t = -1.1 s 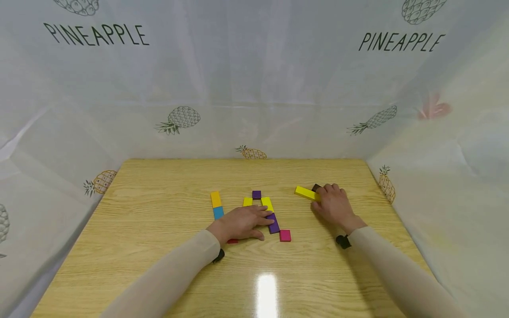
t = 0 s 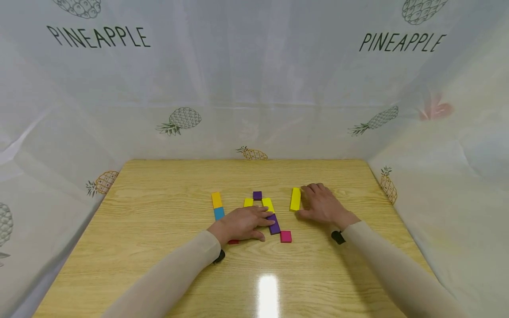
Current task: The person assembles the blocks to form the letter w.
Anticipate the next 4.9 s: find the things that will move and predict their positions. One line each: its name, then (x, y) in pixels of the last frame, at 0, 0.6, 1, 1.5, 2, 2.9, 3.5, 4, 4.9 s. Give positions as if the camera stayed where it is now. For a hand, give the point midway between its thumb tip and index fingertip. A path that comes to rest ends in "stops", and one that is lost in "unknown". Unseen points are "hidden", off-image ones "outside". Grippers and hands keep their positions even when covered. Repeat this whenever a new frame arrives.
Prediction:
long yellow block: (295, 199) (296, 199) (299, 206) (297, 217) stops
black block: (321, 190) (321, 190) (321, 190) (321, 190) (321, 190) (321, 190) (321, 191) (321, 193) (310, 199)
right hand: (303, 201) (301, 203) (305, 211) (303, 221) (302, 222) (302, 223) (313, 204) (325, 191) (320, 209)

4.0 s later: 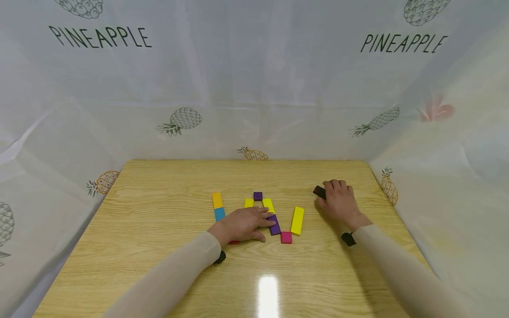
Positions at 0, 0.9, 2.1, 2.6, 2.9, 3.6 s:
black block: (322, 193) (310, 200) (306, 198) (303, 198) stops
right hand: (326, 192) (320, 210) (313, 200) (310, 199) stops

